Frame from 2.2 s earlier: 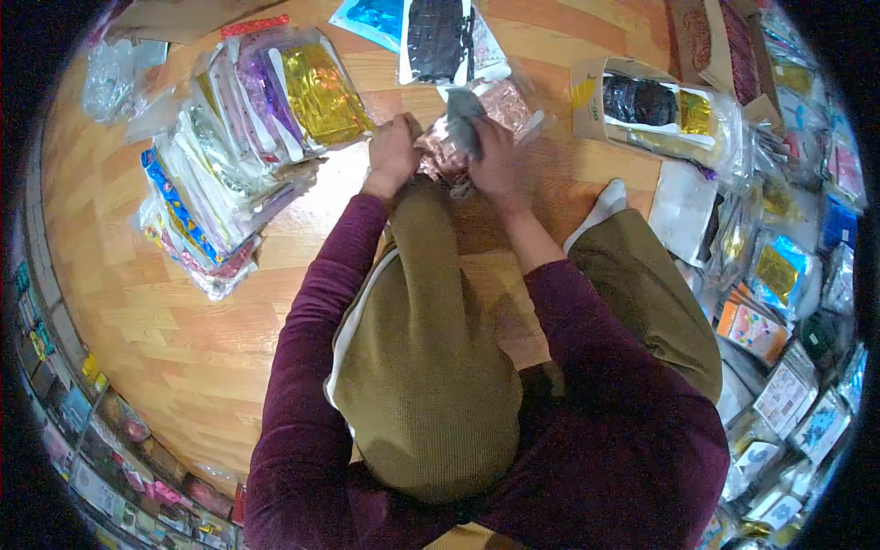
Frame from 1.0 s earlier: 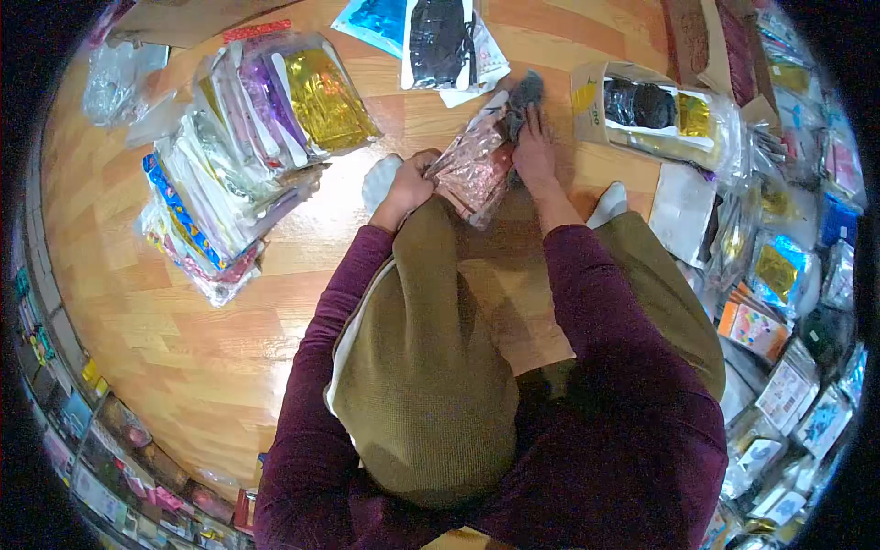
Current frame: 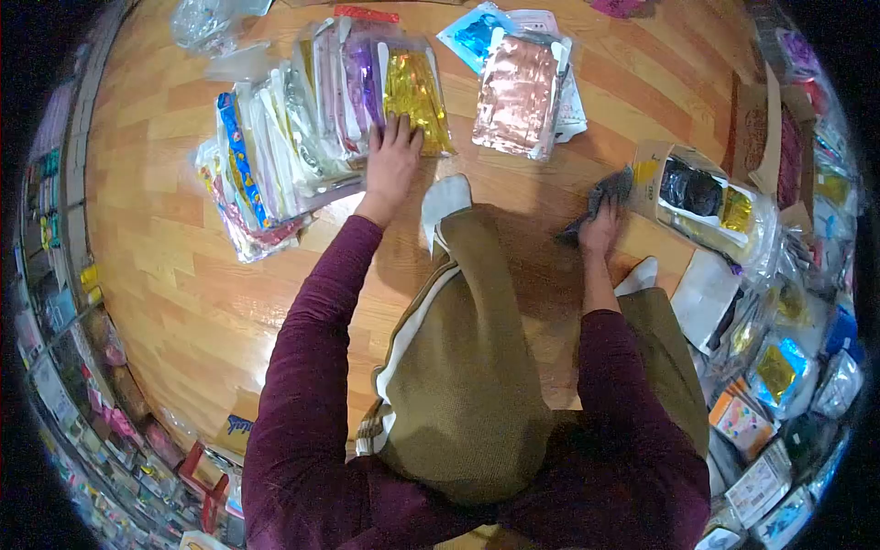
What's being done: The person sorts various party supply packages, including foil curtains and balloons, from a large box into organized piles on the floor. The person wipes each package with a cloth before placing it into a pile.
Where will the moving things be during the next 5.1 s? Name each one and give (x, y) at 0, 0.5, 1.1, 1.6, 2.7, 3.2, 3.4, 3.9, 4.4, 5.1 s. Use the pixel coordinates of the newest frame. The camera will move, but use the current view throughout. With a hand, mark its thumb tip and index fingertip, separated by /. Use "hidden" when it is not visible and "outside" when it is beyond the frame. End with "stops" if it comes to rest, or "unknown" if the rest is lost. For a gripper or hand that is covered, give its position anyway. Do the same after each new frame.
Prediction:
grey cleaning cloth: (600, 203) (601, 202) (598, 204) (599, 219) (559, 191) (556, 205) (557, 205) (544, 201) (580, 201) (558, 192)
gold foil curtain packet: (413, 96) (421, 114) (428, 137) (534, 193) (557, 208) (556, 216) stops
purple foil curtain packet: (366, 85) (382, 91) (397, 112) (494, 169) (539, 259) stops
left hand: (408, 153)/(418, 127) (400, 169)/(409, 152) (395, 182)/(394, 171) (550, 236)/(551, 218) (502, 190)/(497, 163) (511, 193)/(502, 184) (518, 189)/(511, 182) (500, 194)/(495, 188) (496, 196)/(494, 188) (490, 193)/(493, 184)
right hand: (592, 218)/(606, 194) (592, 218)/(606, 196) (590, 222)/(600, 199) (597, 230)/(604, 215) (550, 222)/(558, 206) (552, 239)/(557, 224) (552, 239)/(557, 222) (546, 234)/(552, 208) (583, 227)/(583, 200) (554, 218)/(554, 196)

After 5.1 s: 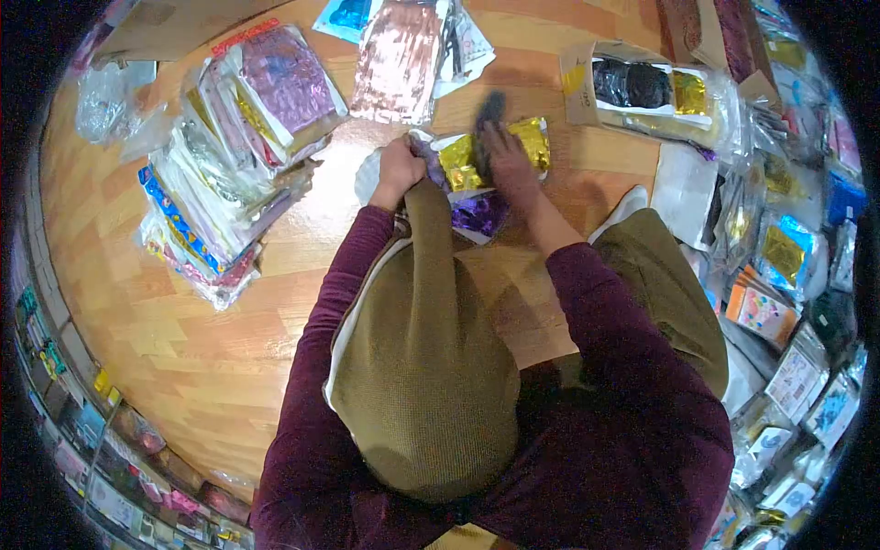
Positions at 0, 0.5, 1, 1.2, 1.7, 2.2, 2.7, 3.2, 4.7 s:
grey cleaning cloth: (488, 131) (530, 113) (534, 126) (561, 126) (583, 124) (454, 141) (548, 133) (493, 147) (460, 169)
gold foil curtain packet: (488, 154) (481, 156) (490, 153) (512, 145) (496, 149) (510, 144) (491, 150) (496, 149) (488, 161)
left hand: (416, 157)/(417, 146) (415, 155)/(414, 148) (430, 157)/(432, 145) (444, 156)/(459, 134) (425, 185)/(442, 164) (430, 142)/(425, 124) (422, 157)/(421, 151) (435, 163)/(434, 159) (427, 162)/(427, 158)
right hand: (493, 158)/(485, 136) (523, 143)/(525, 119) (542, 160)/(542, 133) (564, 146)/(566, 129) (603, 121)/(600, 107) (484, 138)/(473, 132) (545, 142)/(552, 131) (503, 157)/(500, 138) (473, 184)/(467, 166)

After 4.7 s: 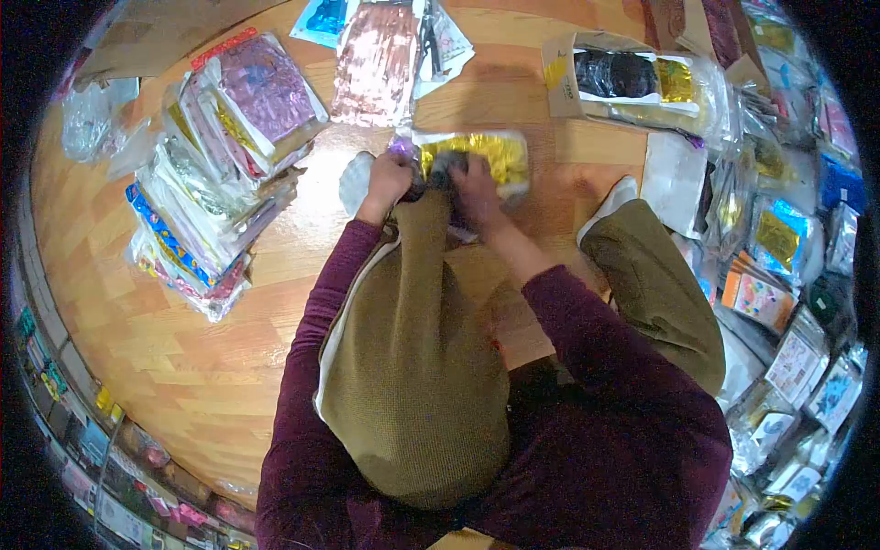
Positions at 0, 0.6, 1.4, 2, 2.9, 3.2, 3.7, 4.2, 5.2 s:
grey cleaning cloth: (444, 169) (456, 170) (493, 151) (521, 145) (520, 134) (417, 153) (465, 101) (467, 107) (417, 156)
gold foil curtain packet: (472, 159) (465, 150) (459, 155) (396, 35) stops
purple foil curtain packet: (461, 225) (461, 225) (461, 225) (440, 186) (472, 165) (491, 165) (461, 169) (463, 170) (479, 156)
left hand: (410, 164)/(410, 160) (410, 163)/(410, 160) (421, 165)/(427, 161) (376, 133)/(368, 131) (420, 164)/(413, 152) (417, 157)/(413, 154) (403, 164)/(406, 158) (404, 165)/(407, 158) (405, 156)/(402, 152)
right hand: (457, 183)/(450, 166) (468, 183)/(474, 167) (489, 157)/(493, 148) (519, 144)/(522, 143) (517, 138)/(522, 132) (432, 163)/(428, 148) (472, 109)/(474, 97) (477, 112)/(477, 101) (438, 157)/(441, 144)

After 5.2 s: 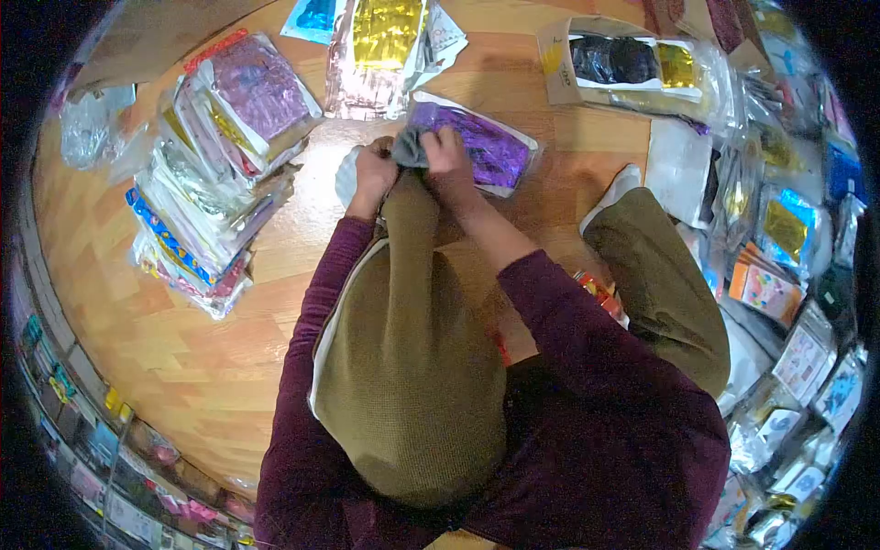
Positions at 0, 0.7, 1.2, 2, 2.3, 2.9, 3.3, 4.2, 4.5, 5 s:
grey cleaning cloth: (411, 148) (454, 150) (564, 186) (556, 149) (559, 160) (559, 159) (496, 138) (454, 124) (538, 156) (519, 159)
purple foil curtain packet: (474, 146) (472, 145) (468, 147) (466, 146) (500, 139) (463, 131) (463, 129) (461, 136) (445, 114) (350, 46)
left hand: (401, 149)/(398, 145) (399, 153)/(397, 146) (395, 152)/(393, 150) (404, 155)/(405, 144) (442, 162)/(457, 138) (397, 160)/(408, 155) (409, 159)/(406, 147) (424, 164)/(411, 157) (415, 176)/(417, 154) (337, 89)/(315, 91)
right hand: (432, 149)/(435, 135) (461, 153)/(468, 137) (565, 188)/(572, 172) (559, 158)/(569, 141) (553, 158)/(564, 152) (557, 160)/(567, 153) (492, 145)/(504, 129) (476, 126)/(486, 113) (543, 157)/(557, 152) (487, 76)/(507, 60)

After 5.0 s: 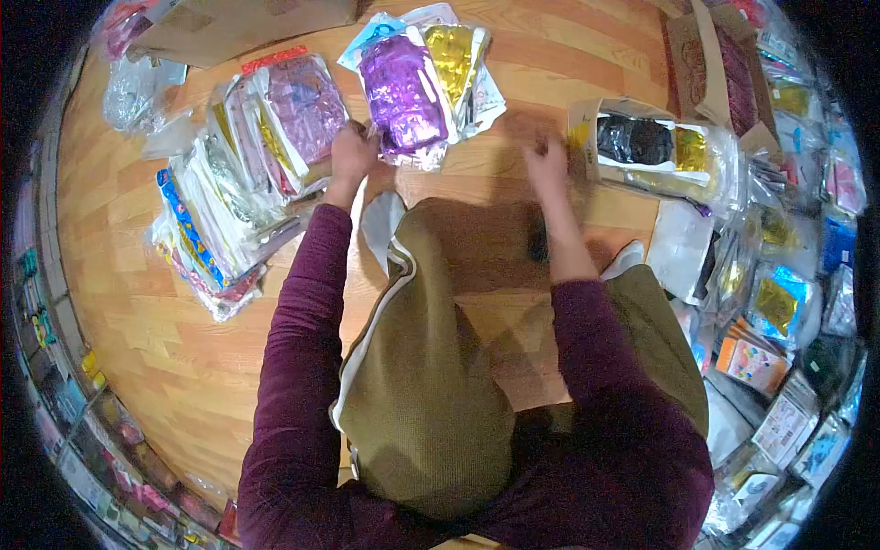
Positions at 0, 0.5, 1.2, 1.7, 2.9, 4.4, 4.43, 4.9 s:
rose gold foil curtain packet: (417, 155) (443, 163) hidden hidden hidden hidden hidden hidden
gold foil curtain packet: (452, 63) (447, 68) (493, 155) (486, 151) hidden hidden hidden hidden
purple foil curtain packet: (403, 94) (414, 107) (452, 185) (447, 192) (427, 168) (683, 181) (677, 177) (640, 154)
stack of blue, black and white packets: (382, 40) (378, 50) (423, 113) (429, 113) (418, 138) (651, 129) (647, 127) (651, 122)
left hand: (382, 131)/(361, 128) (425, 126)/(413, 124) (434, 157)/(419, 159) (439, 167)/(429, 158) (431, 187)/(440, 185) (415, 205)/(418, 197) (415, 205)/(418, 197) (416, 200)/(417, 189)
right hand: (520, 146)/(540, 132) (482, 122)/(489, 111) (511, 152)/(513, 150) (458, 196)/(463, 160) (470, 200)/(475, 170) (698, 168)/(691, 144) (692, 166)/(687, 143) (648, 129)/(644, 109)

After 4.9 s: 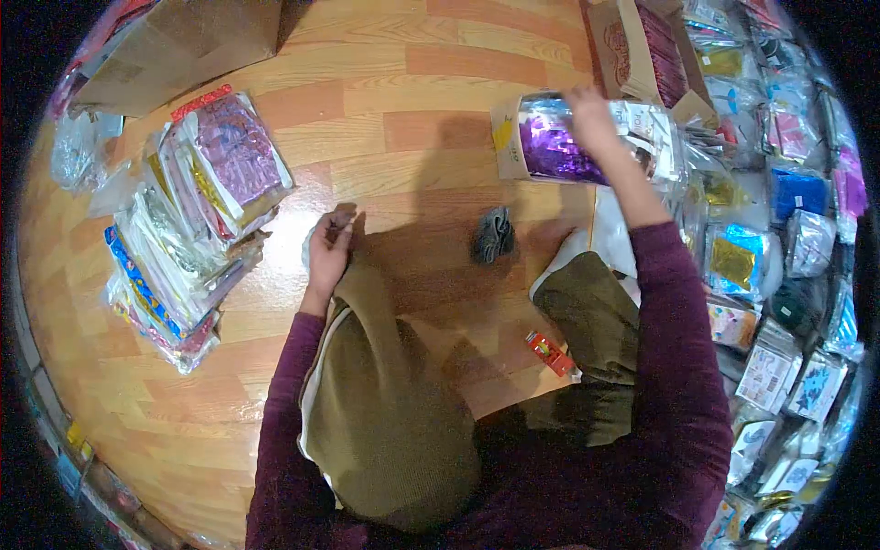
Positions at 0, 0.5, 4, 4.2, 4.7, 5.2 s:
bunch of packets with lilac foil on top: (235, 153) (235, 153) (235, 153) (235, 153) (241, 142) (289, 135)
right hand: (572, 117)/(566, 98) (468, 247)/(463, 233) (473, 241)/(474, 222) (475, 232)/(487, 207) (475, 232)/(502, 204) (473, 229)/(495, 204)

